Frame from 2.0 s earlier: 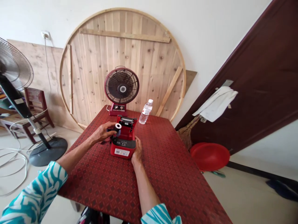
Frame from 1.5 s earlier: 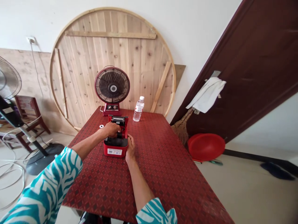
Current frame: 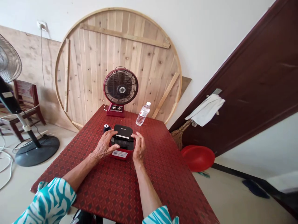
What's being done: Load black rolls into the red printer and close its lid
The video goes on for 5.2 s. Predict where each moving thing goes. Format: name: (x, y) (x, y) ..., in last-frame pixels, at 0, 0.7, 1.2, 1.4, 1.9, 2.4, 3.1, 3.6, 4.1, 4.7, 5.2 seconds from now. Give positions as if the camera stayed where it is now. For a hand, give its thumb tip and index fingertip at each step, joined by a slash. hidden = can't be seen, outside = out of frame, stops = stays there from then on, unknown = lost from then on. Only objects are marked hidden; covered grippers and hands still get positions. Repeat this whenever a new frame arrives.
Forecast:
black roll with white core: hidden hidden hidden hidden hidden hidden hidden hidden hidden (126, 129) (100, 136)
left hand: (119, 147)/(118, 133) (118, 152)/(117, 135) (118, 152)/(117, 136) (117, 151)/(115, 132) (111, 135)/(111, 133) (113, 137)/(110, 133) (113, 137)/(110, 133) (122, 132)/(122, 130) (125, 136)/(126, 135) (126, 132)/(128, 125) (104, 139)/(100, 132)

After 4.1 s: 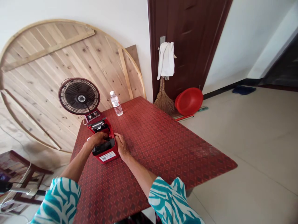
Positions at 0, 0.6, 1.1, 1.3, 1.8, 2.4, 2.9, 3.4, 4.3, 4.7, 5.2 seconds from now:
black roll with white core: hidden (103, 134) (86, 157) (88, 158) (90, 159) stops
black roll with white core: (90, 143) (90, 143) (90, 143) (90, 143) (91, 142) (99, 138) (105, 138) (104, 138) hidden hidden hidden
left hand: (107, 139)/(107, 138) (102, 137)/(101, 129) (89, 157)/(85, 153) (90, 157)/(87, 153) (93, 144)/(92, 140) (98, 141)/(99, 135) (100, 140)/(108, 138) (106, 141)/(109, 141) (100, 151)/(102, 147) (100, 152)/(98, 145) (97, 152)/(99, 147)

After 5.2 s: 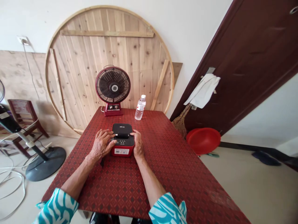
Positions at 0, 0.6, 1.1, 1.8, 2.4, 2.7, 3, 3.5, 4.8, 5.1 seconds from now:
left hand: (115, 141)/(116, 137) (108, 137)/(109, 135) (111, 137)/(111, 133) (111, 136)/(109, 132) (112, 138)/(112, 136) (112, 138)/(112, 135) (112, 138)/(112, 136) (105, 148)/(108, 140) (111, 135)/(113, 133) (116, 130)/(120, 130)

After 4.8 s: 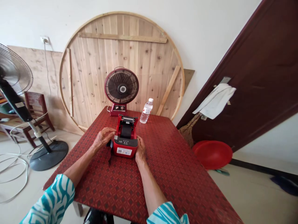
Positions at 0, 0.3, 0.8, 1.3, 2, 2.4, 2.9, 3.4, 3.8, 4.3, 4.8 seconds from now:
red printer with black lid: (126, 140) (125, 141) (123, 138) (124, 137) (125, 139) (125, 139) (126, 141) (130, 155) (131, 156) (130, 155) (129, 154)
black roll with white core: (126, 131) (126, 131) (125, 130) (127, 130) (105, 132) stops
left hand: (115, 133)/(117, 132) (120, 129)/(124, 130) (121, 133)/(127, 134) (124, 131)/(128, 129) (106, 134)/(104, 132) (99, 130)/(101, 126) (112, 145)/(116, 137) (111, 160)/(118, 151) (111, 162)/(119, 152) (105, 140)/(107, 131) (108, 144)/(110, 140)
right hand: (138, 138)/(135, 136) (137, 138)/(135, 135) (137, 137)/(134, 133) (138, 137)/(135, 134) (138, 138)/(135, 135) (139, 137)/(136, 135) (139, 138)/(136, 133) (146, 153)/(142, 147) stops

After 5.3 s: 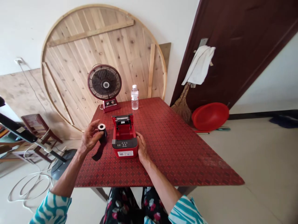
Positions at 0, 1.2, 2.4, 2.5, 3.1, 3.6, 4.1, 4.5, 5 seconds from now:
black roll with white core: (102, 131) (125, 138) hidden hidden hidden hidden (125, 135) (125, 135) hidden
left hand: (103, 132)/(100, 122) (118, 137)/(121, 137) (111, 140)/(116, 135) (108, 138)/(111, 132) (114, 139)/(112, 132) (115, 140)/(115, 132) (114, 140)/(114, 132) (117, 132)/(118, 128) (125, 137)/(128, 135)
right hand: (138, 136)/(135, 133) (140, 129)/(138, 125) (139, 133)/(132, 135) (140, 133)/(134, 130) (139, 131)/(135, 129) (138, 132)/(134, 130) stops

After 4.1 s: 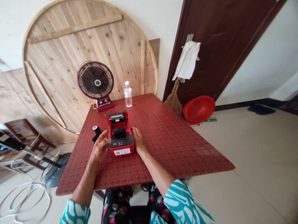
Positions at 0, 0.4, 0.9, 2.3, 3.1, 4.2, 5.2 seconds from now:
black roll with white core: (120, 133) (120, 133) hidden (102, 142) (102, 142) hidden hidden
black roll with white core: (97, 130) (97, 130) (97, 130) (97, 130) (93, 129) (120, 134) hidden
left hand: (109, 140)/(109, 131) (112, 131)/(113, 127) (121, 136)/(124, 133) (101, 145)/(99, 141) (93, 129)/(92, 121) (115, 136)/(118, 135) (107, 142)/(112, 136)

